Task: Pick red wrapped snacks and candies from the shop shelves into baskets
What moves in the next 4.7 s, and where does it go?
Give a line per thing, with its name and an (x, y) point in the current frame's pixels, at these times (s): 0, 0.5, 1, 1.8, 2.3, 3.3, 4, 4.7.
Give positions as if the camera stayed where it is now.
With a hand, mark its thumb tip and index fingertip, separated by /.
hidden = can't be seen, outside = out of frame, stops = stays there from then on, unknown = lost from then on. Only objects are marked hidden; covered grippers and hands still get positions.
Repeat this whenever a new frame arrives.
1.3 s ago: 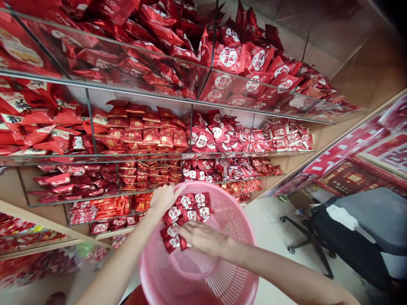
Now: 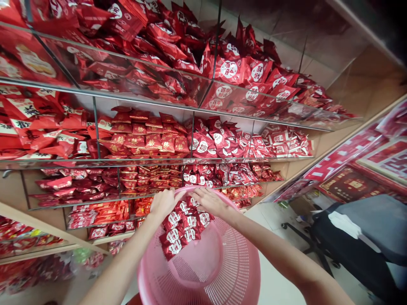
red snack packet with white label: hidden hidden hidden (214, 170) (218, 181) (207, 213) (172, 242) (170, 235)
right hand: (197, 208)/(188, 194) (209, 181)/(208, 177) (208, 175)/(206, 177) (214, 172)/(212, 174) (221, 174)/(219, 175) (210, 219)/(201, 202) (175, 251)/(164, 233) (171, 245)/(166, 227)

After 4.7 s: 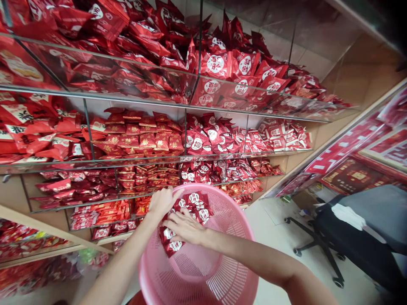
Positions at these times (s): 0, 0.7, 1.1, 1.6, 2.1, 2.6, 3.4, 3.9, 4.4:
red snack packet with white label: hidden (203, 174) (203, 173) (210, 180) (200, 198) (191, 204) (174, 209) hidden hidden
right hand: (170, 242)/(164, 224) (203, 178)/(199, 171) (204, 182)/(202, 176) (212, 174)/(206, 178) (202, 205)/(202, 184) (192, 212)/(189, 199) (175, 215)/(172, 202) (196, 175)/(198, 178) (198, 172)/(201, 178)

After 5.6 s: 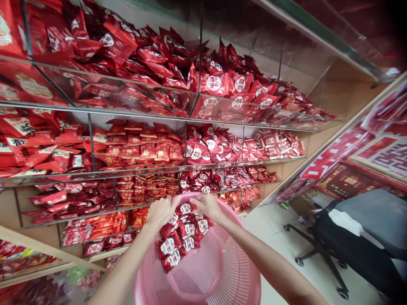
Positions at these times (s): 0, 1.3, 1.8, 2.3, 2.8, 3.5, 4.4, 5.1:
pink plastic basket: (197, 259) (197, 263) (217, 260) (237, 257) (239, 255) (238, 255) (238, 253) (233, 256)
red snack packet with white label: hidden (185, 209) (205, 209) hidden hidden hidden hidden hidden
red snack packet with white label: hidden (209, 183) (236, 181) (233, 200) (228, 199) (229, 199) (246, 229) (235, 227)
left hand: (179, 198)/(171, 204) (180, 199)/(171, 206) (202, 199)/(190, 203) (219, 198)/(213, 194) (221, 196)/(218, 195) (220, 195)/(217, 193) (218, 193)/(211, 193) (211, 197)/(205, 196)

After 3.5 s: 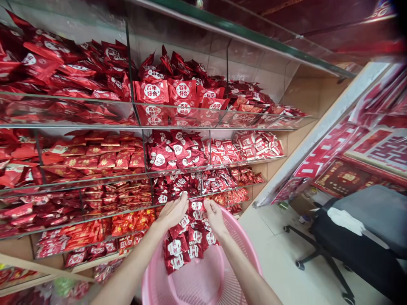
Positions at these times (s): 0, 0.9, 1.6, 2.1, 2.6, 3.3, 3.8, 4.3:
pink plastic basket: (201, 266) (199, 263) (195, 267) (192, 268) (193, 265) (175, 261) (176, 260) hidden
red snack packet with white label: (197, 207) (215, 237) (206, 235) (206, 237) (205, 238) (193, 244) (193, 240) hidden
left hand: (189, 202)/(188, 201) (185, 201)/(182, 200) (179, 205)/(176, 204) (175, 205)/(172, 206) (177, 205)/(174, 206) (164, 207)/(165, 203) (163, 207)/(163, 202) unknown
right hand: (206, 201)/(206, 210) (222, 236)/(224, 236) (209, 234)/(215, 230) (218, 245)/(216, 241) (219, 245)/(215, 239) (223, 248)/(218, 234) (206, 198)/(203, 196) (195, 189)/(190, 188)

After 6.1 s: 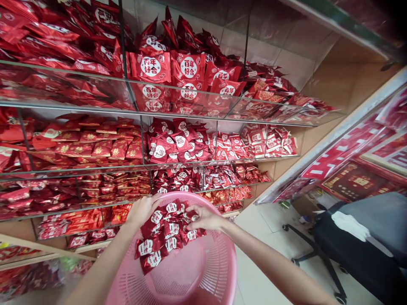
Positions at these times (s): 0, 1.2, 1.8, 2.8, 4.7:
red snack packet with white label: (193, 216) (184, 217) hidden hidden hidden
red snack packet with white label: hidden hidden hidden (192, 179) (190, 217)
right hand: (189, 226)/(186, 209) (190, 247)/(176, 215) (184, 225)/(182, 197) (184, 188)/(189, 178) (196, 221)/(192, 208)

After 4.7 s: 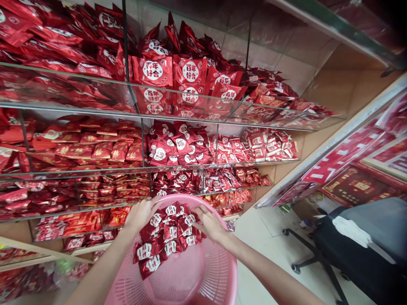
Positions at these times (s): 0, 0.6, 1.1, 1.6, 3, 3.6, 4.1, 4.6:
red snack packet with white label: hidden hidden hidden (199, 174) (204, 203) (192, 215) (183, 224) (170, 224)
right hand: (195, 224)/(191, 211) (195, 200)/(196, 196) unknown

